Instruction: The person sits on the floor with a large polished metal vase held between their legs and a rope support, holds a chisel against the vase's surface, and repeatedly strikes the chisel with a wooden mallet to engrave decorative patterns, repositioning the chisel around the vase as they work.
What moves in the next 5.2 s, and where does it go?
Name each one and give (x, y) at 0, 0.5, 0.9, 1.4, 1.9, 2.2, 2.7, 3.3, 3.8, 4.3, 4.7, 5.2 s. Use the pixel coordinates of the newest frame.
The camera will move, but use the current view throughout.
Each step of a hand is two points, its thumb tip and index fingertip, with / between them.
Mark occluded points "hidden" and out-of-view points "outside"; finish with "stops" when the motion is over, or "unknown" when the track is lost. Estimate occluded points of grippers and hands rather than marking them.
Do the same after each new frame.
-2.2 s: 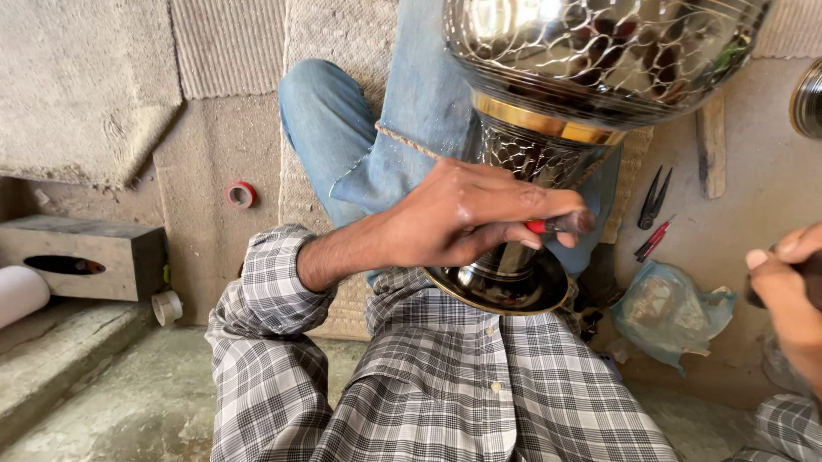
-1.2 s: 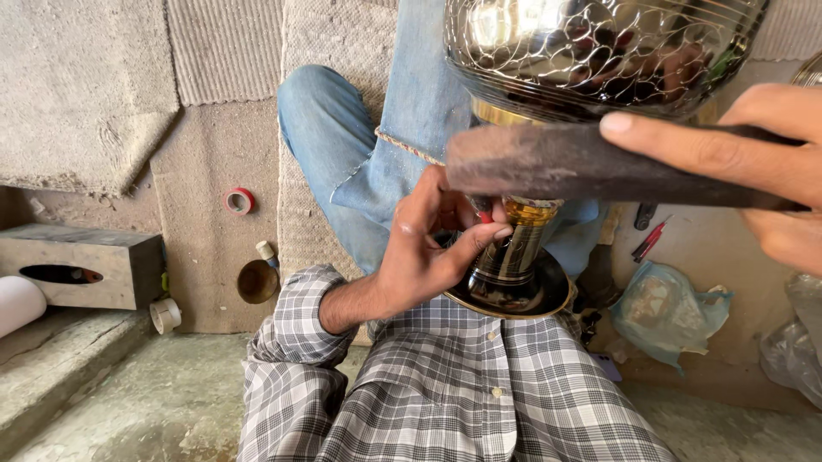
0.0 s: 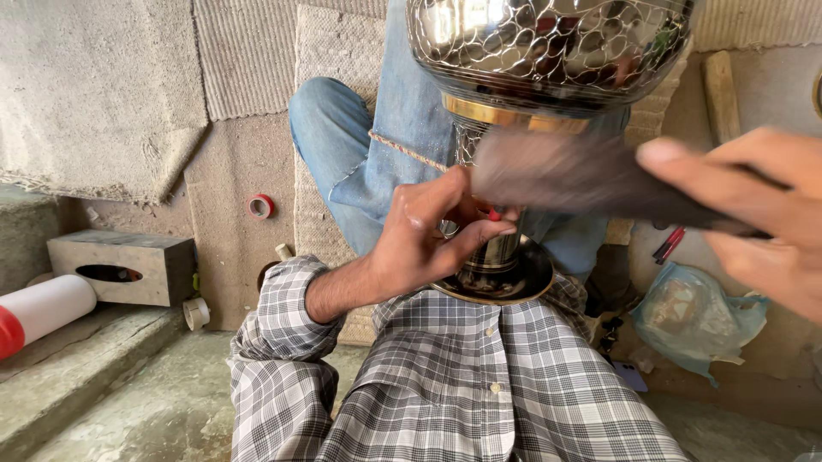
metal chisel with red band: (495, 214) (555, 237) (558, 268) (521, 216) (499, 211) (467, 211) (452, 214) (392, 172) (383, 217) (387, 216) (385, 169) (387, 216)
dark wooden mallet stick: (604, 180) (733, 218) (748, 343) (722, 230) (665, 166) (604, 156) (566, 141) (600, 276) (619, 242) (634, 257) (626, 284) (619, 243)
left hand: (504, 228)/(495, 198) (528, 249)/(578, 220) (522, 265)/(592, 257) (515, 236)/(547, 184) (500, 234)/(515, 178) (484, 232)/(465, 199) (475, 233)/(442, 204) (415, 174)/(383, 155) (409, 219)/(361, 202) (407, 215)/(365, 197) (407, 171)/(375, 155) (412, 215)/(372, 201)
right hand: (702, 221)/(680, 150) (670, 267)/(699, 229) (646, 294)/(674, 285) (698, 266)/(772, 231) (712, 227)/(715, 157) (701, 201)/(651, 102) (707, 217)/(593, 129) (516, 334)/(527, 299) (550, 292)/(562, 247) (546, 297)/(563, 264) (526, 318)/(551, 287) (545, 285)/(561, 253)

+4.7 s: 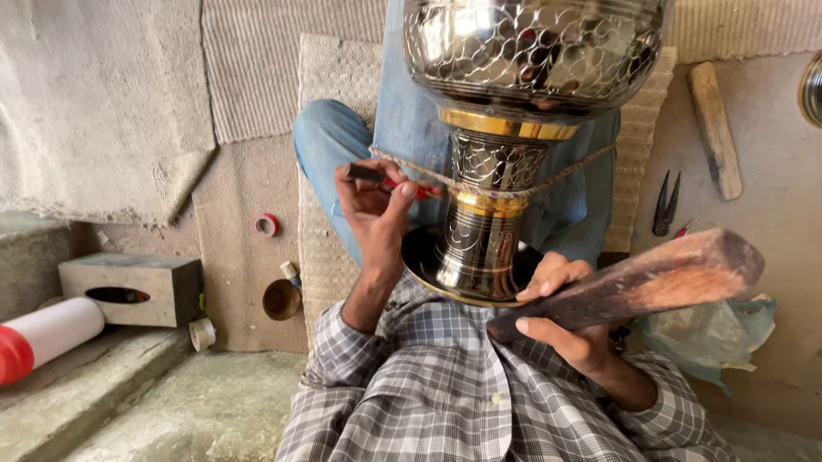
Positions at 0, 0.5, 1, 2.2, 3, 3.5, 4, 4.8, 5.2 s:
metal chisel with red band: (389, 182) (393, 225) (464, 188) (423, 211) (558, 199) (558, 218) (526, 199) (498, 201) (524, 194)
dark wooden mallet stick: (629, 286) (621, 247) (710, 289) (649, 233) (672, 225) (696, 278) (605, 185) (611, 177) (694, 157)
left hand: (411, 184)/(379, 169) (417, 224)/(378, 212) (480, 216)/(467, 159) (450, 214)/(422, 183) (539, 224)/(592, 172) (543, 237)/(595, 201) (509, 212)/(550, 165) (504, 215)/(491, 189) (516, 216)/(533, 174)
right hand: (533, 325)/(556, 292) (550, 292)/(563, 259) (621, 242)/(682, 234) (534, 298)/(549, 262) (578, 264)/(614, 239) (622, 273)/(729, 253) (648, 230)/(668, 186) (685, 216)/(672, 149) (665, 217)/(687, 196)

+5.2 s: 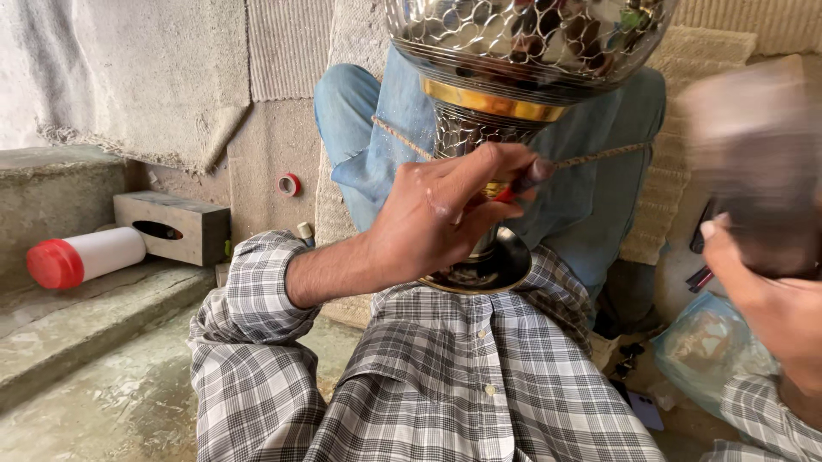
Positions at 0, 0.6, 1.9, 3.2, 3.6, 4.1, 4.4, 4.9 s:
metal chisel with red band: (519, 185) (559, 210) (560, 270) (506, 208) (506, 209) (482, 214) (475, 212) (501, 203)
dark wooden mallet stick: (758, 167) (710, 209) (675, 349) (722, 151) (817, 232) (613, 192) (759, 122) (785, 189)
left hand: (510, 208)/(529, 162) (531, 229)/(590, 183) (529, 276)/(601, 281) (501, 221)/(525, 173) (497, 224)/(517, 179) (488, 227)/(491, 184) (484, 231)/(463, 200) (502, 223)/(504, 181)
right hand: (707, 236)/(738, 214) (652, 266)/(715, 218) (602, 296)/(634, 299) (684, 241)/(714, 187) (759, 226)/(787, 224) (709, 234)/(703, 161) (730, 249)/(714, 170) (697, 297)/(723, 194)

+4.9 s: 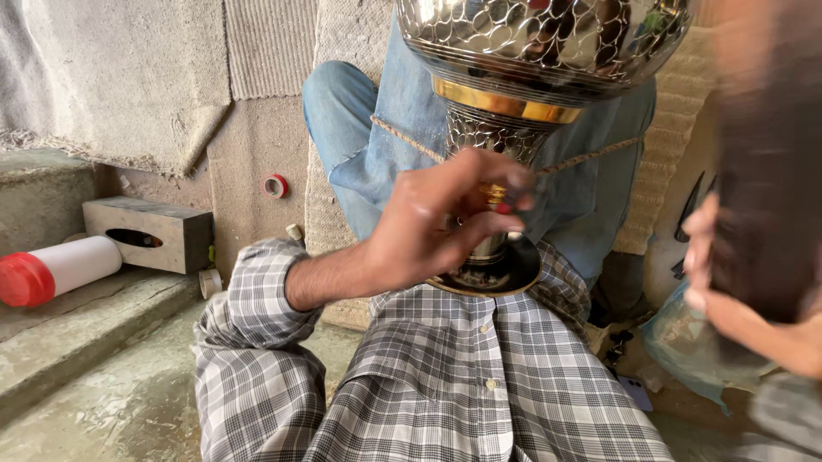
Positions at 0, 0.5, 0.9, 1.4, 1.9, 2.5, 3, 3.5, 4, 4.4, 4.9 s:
metal chisel with red band: (511, 199) (559, 222) (568, 237) (566, 275) (558, 295) (563, 284) (543, 234) (546, 250) (491, 214) (475, 210) (456, 206)
dark wooden mallet stick: (768, 180) (728, 320) (652, 258) (699, 318) (642, 342) (723, 366) (719, 272) (660, 265) (664, 163) (622, 198) (647, 142)
left hand: (512, 218)/(515, 178) (544, 244)/(589, 206) (540, 261)/(611, 226) (537, 284)/(605, 282) (524, 297)/(588, 315) (531, 280)/(594, 288) (523, 250)/(569, 207) (516, 252)/(583, 224) (486, 231)/(494, 184) (481, 236)/(447, 209) (478, 227)/(447, 188)
right hand: (688, 282)/(713, 186) (679, 294)/(784, 284) (606, 292)/(649, 274) (598, 294)/(651, 287) (616, 299)/(653, 311) (620, 288)/(659, 290) (640, 285)/(733, 271) (673, 293)/(738, 270) (734, 254)/(716, 184) (721, 211)/(705, 195) (739, 226)/(686, 166)

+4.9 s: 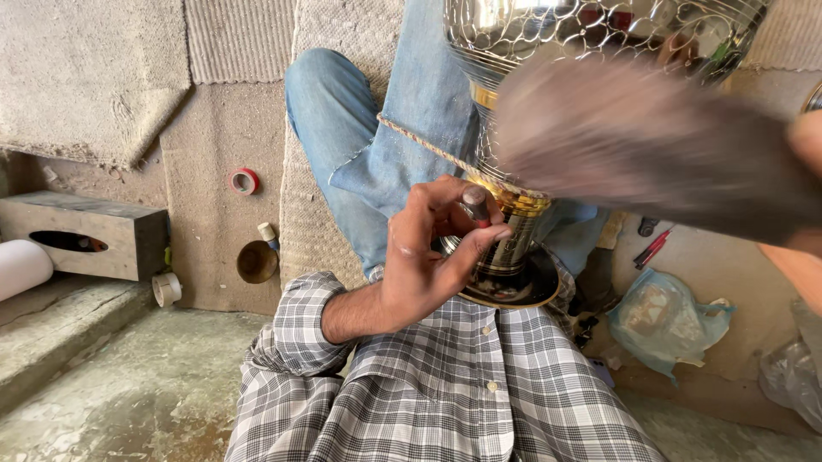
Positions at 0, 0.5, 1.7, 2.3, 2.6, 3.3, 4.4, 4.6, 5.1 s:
metal chisel with red band: (478, 212) (493, 210) (572, 294) (573, 270) (570, 268) (512, 214) (532, 206) (539, 213) (550, 230)
dark wooden mallet stick: (649, 151) (632, 173) (729, 386) (756, 350) (754, 315) (677, 174) (701, 164) (702, 187) (706, 249)
left hand: (498, 232)/(470, 194) (505, 230)/(489, 184) (538, 294)/(617, 308) (538, 273)/(609, 259) (519, 253)/(603, 246) (509, 238)/(520, 191) (524, 235)/(537, 183) (527, 239)/(549, 182) (531, 245)/(567, 207)
right hand: (725, 230)/(686, 177) (721, 213)/(694, 154) (681, 332)/(751, 343) (712, 318)/(735, 326) (674, 292)/(706, 274) (716, 237)/(689, 200) (737, 246)/(743, 195) (734, 266)/(748, 222) (713, 287)/(739, 240)

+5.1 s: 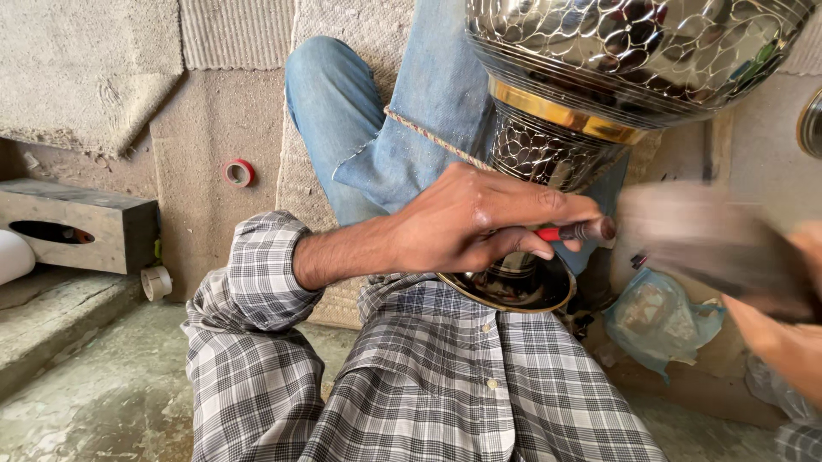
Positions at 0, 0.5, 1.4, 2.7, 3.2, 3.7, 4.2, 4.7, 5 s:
metal chisel with red band: (568, 232) (589, 279) (586, 232) (536, 183) (536, 205) (582, 243) (574, 246) (546, 239) (488, 163)
dark wooden mallet stick: (713, 250) (782, 319) outside (706, 136) (685, 172) (764, 225) (779, 264) (674, 253) (730, 216)
left hand: (546, 247)/(588, 209) (540, 254)/(631, 270) (552, 242)/(603, 204) (544, 221)/(543, 164) (544, 233)/(556, 173) (544, 254)/(601, 220) (540, 255)/(599, 228) (515, 236)/(565, 222) (504, 196)/(522, 162)
right hand: (718, 289)/(748, 242) (717, 317)/(764, 312) (761, 277)/(791, 232) (765, 199)/(781, 173) (758, 224)/(771, 211) (749, 294)/(759, 292) (715, 310)/(721, 297) (723, 292)/(739, 264) (654, 251)/(734, 210)

